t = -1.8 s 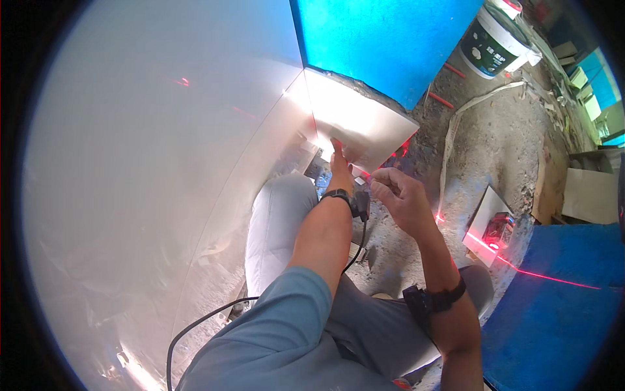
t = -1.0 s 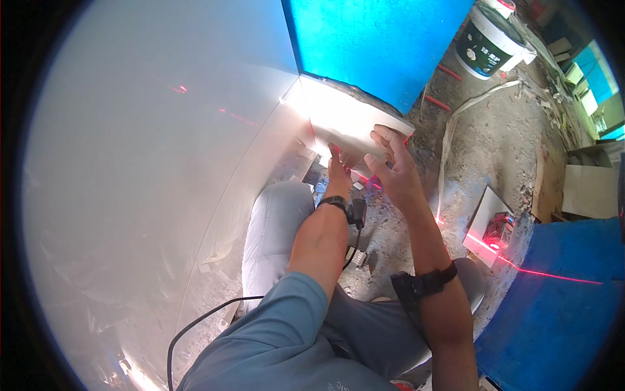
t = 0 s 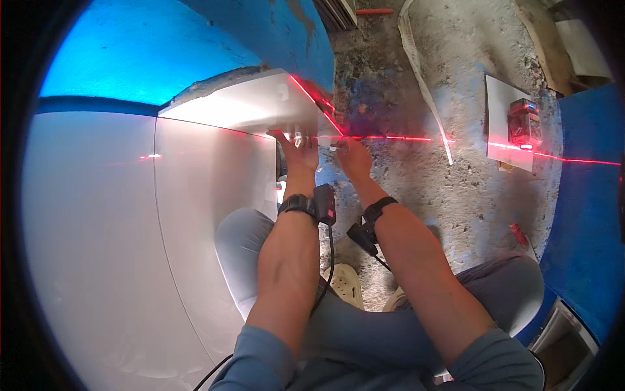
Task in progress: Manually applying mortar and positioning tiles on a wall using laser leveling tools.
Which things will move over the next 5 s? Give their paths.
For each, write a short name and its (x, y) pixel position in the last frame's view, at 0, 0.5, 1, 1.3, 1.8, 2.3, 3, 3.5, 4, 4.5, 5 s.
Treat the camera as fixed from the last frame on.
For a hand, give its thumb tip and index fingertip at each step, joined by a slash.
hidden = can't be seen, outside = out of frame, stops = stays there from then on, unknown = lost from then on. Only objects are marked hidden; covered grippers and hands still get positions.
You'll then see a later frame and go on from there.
left hand: (267, 131)/(296, 126) (267, 130)/(296, 126) (267, 130)/(296, 125) (266, 131)/(295, 126) (267, 130)/(296, 123) (264, 132)/(294, 125) (268, 130)/(297, 124) (267, 131)/(295, 125) (273, 132)/(295, 131) (239, 121)/(251, 119) (190, 115)/(204, 109)
right hand: (338, 152)/(341, 143) (337, 145)/(335, 146) (333, 143)/(332, 145) (335, 148)/(333, 149) (336, 144)/(336, 146) (333, 146)/(337, 145) (340, 140)/(344, 138) (334, 140)/(343, 139) (348, 144)/(357, 142) (380, 72)/(385, 78) (371, 145)/(376, 140)

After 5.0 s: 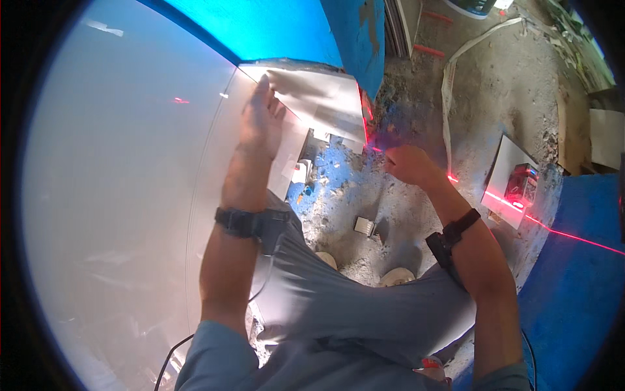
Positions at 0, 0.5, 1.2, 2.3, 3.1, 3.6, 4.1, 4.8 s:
left hand: (262, 80)/(269, 80) (230, 129)/(242, 124) (168, 268)/(172, 270) outside (329, 325)/(332, 322) (286, 376)/(284, 374) (278, 347)/(271, 345) (270, 338)/(269, 338)
right hand: (388, 161)/(393, 159) (362, 174)/(364, 172) (311, 197)/(312, 197) (272, 262)/(272, 256) (281, 237)/(281, 231) (272, 318)/(272, 313) (279, 330)/(277, 325) (273, 334)/(268, 331)

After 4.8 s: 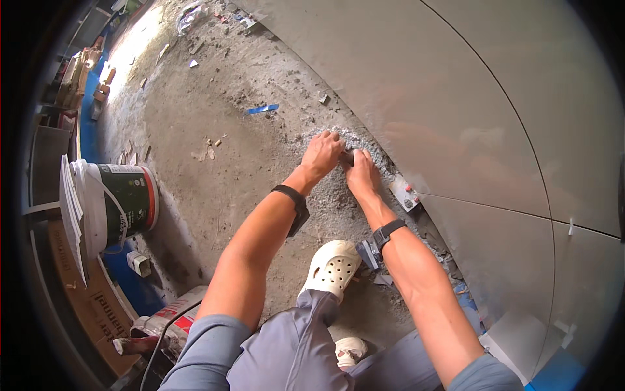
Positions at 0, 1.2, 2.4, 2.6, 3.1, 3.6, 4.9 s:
small tile leveling wedge: (341, 145) hidden hidden hidden hidden hidden (473, 346)
left hand: (341, 151)/(340, 147) (338, 136)/(331, 130) (345, 134)/(342, 129) (363, 136)/(361, 132) (466, 287)/(467, 282) (482, 342)/(477, 340) (466, 337)/(468, 332)
right hand: (346, 162)/(355, 158) (411, 293)/(413, 290) (409, 283)/(417, 283) (420, 289)/(422, 286) (472, 330)/(474, 329) (486, 353)/(481, 351) (464, 338)/(462, 336)

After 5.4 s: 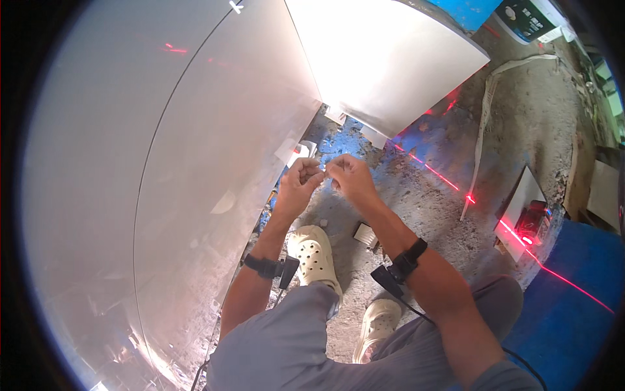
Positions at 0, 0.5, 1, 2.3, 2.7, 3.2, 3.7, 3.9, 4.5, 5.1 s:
small tile leveling wedge: (323, 171) (328, 143) (325, 112) (327, 109) stops
left hand: (324, 176)/(318, 165) (326, 148)/(324, 143) (330, 121)/(327, 122) (330, 119)/(326, 123) (331, 120)/(324, 123) (330, 121)/(326, 124) (331, 117)/(324, 122) stops
right hand: (328, 166)/(329, 168) (334, 139)/(334, 144) (344, 136)/(339, 146) (347, 125)/(346, 121) (345, 124)/(349, 115) (347, 120)/(347, 118) (346, 123)/(349, 125) (347, 123)/(350, 127) (346, 121)/(348, 120) (349, 118)/(348, 118)

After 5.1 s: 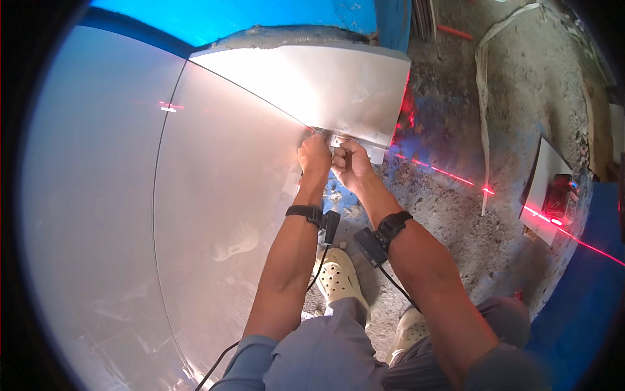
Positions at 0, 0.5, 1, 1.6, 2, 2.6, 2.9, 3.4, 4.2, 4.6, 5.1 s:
left hand: (327, 139)/(322, 146) (318, 148)/(321, 146) (256, 114)/(244, 89) (206, 61)/(195, 46) (208, 58)/(192, 47) (209, 54)/(196, 47) (212, 55)/(196, 48) (202, 56)/(194, 44) (260, 140)/(251, 119) (301, 179)/(293, 166) (340, 186)/(333, 186)
right hand: (342, 141)/(341, 141) (338, 141)/(335, 144) (328, 146)/(326, 157) (317, 137)/(313, 149) (321, 133)/(313, 145) (320, 134)/(314, 144) (318, 138)/(315, 145) (317, 132)/(321, 142) (327, 139)/(322, 150) (341, 162)/(343, 171) (401, 179)/(415, 179)

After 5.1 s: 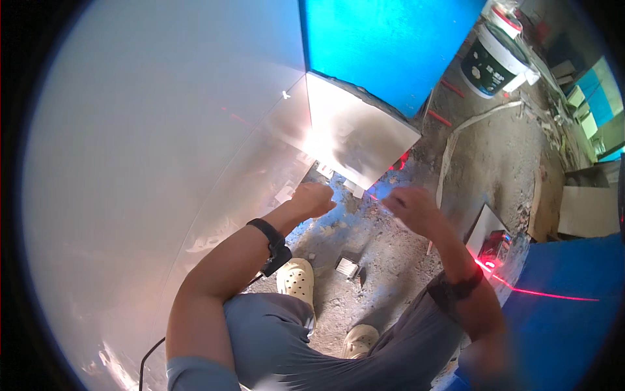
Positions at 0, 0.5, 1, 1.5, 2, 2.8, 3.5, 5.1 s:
left hand: (332, 203)/(324, 202) (321, 214)/(316, 211) (317, 222)/(313, 219) (298, 263)/(290, 268) outside/(219, 380) outside outside outside
right hand: (386, 201)/(393, 205) (411, 190)/(413, 190) (338, 261)/(339, 255) (300, 322)/(300, 313) outside unknown

